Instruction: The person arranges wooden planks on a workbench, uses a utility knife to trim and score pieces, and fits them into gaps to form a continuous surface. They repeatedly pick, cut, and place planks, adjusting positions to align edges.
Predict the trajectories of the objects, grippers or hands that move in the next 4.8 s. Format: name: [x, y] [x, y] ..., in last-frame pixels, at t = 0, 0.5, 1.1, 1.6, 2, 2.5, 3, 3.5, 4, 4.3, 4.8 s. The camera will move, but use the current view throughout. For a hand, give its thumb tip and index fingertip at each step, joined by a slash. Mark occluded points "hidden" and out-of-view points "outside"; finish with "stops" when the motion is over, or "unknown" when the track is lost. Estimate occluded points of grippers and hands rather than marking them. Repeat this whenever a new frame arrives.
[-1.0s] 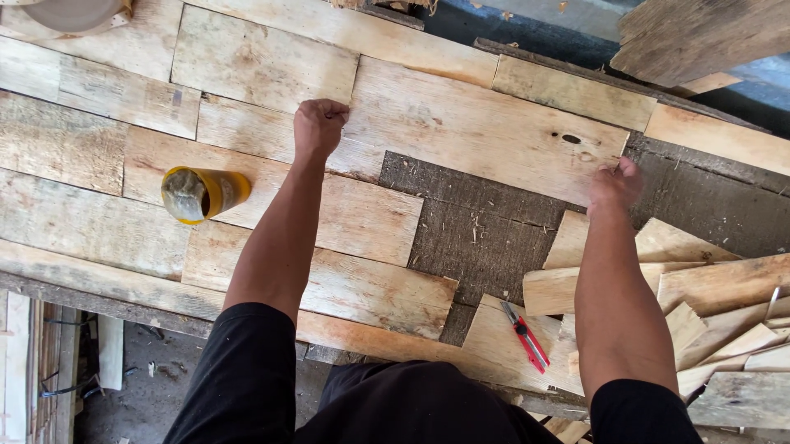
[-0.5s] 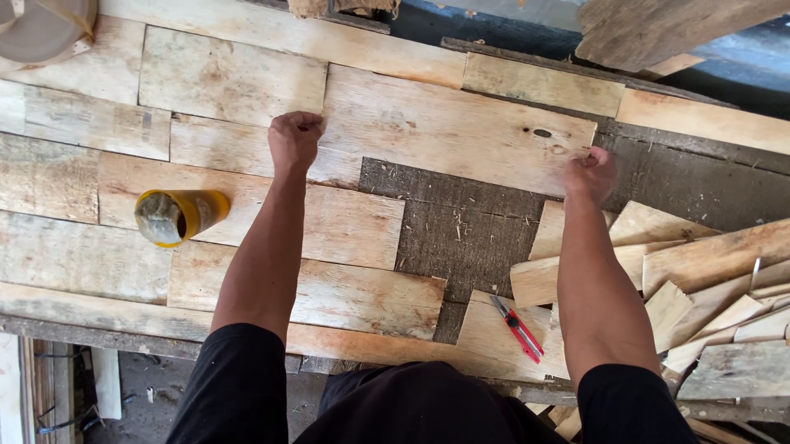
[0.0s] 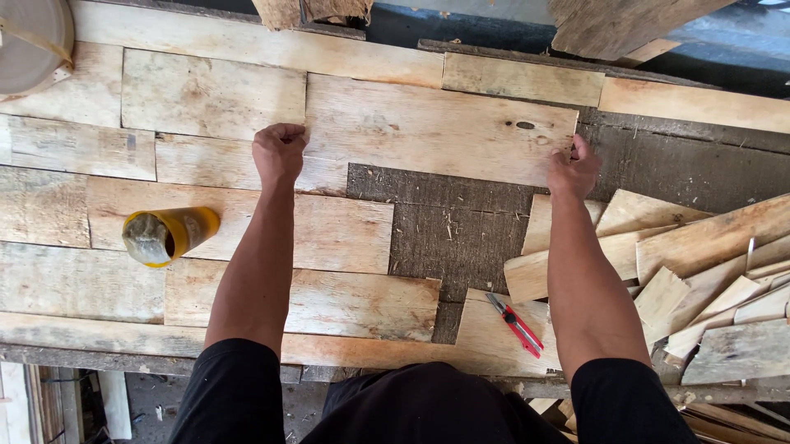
red utility knife: [515, 326] [515, 326] [515, 326] [515, 326] [515, 326] [515, 326] [515, 326] [510, 322] [538, 278] [528, 177] [509, 137]
left hand: [307, 135]/[303, 130] [304, 138]/[302, 135] [306, 140]/[302, 136] [305, 137]/[302, 132] [304, 134]/[300, 131] [305, 133]/[300, 129] [303, 119]/[298, 124] [475, 181]/[478, 149] [480, 184]/[488, 146] [470, 178]/[484, 148] [474, 178]/[487, 145]
right hand: [556, 151]/[575, 139] [556, 153]/[570, 140] [558, 156]/[571, 142] [556, 157]/[571, 141] [554, 154]/[569, 139] [553, 158]/[571, 141] [526, 263]/[528, 266] [499, 327]/[511, 310] [528, 278]/[537, 269] [518, 196]/[535, 167] [508, 147]/[516, 122]

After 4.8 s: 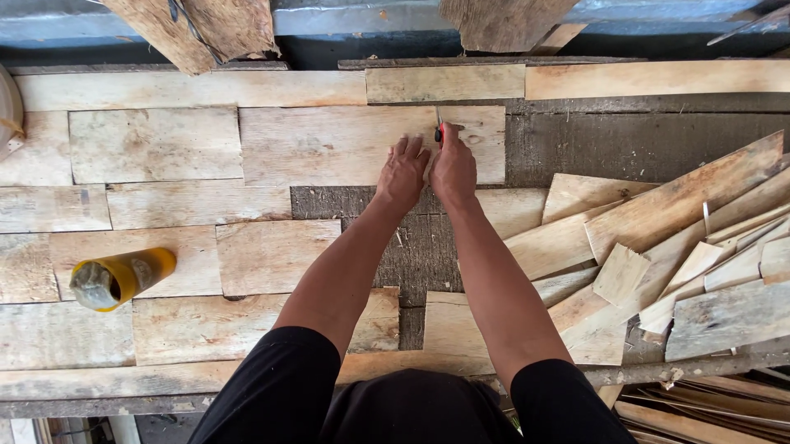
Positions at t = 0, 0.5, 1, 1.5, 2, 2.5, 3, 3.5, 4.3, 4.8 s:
red utility knife: [441, 139] [438, 139] [440, 137] [438, 158] [440, 174] [440, 190] [451, 178] [440, 142] [442, 138] [438, 152]
right hand: [442, 149]/[445, 124] [441, 146]/[442, 122] [445, 147]/[440, 130] [441, 172]/[441, 144] [447, 194]/[444, 162] [443, 214]/[444, 180] [451, 198]/[455, 173] [443, 153]/[445, 127] [443, 157]/[443, 131] [436, 177]/[441, 142]

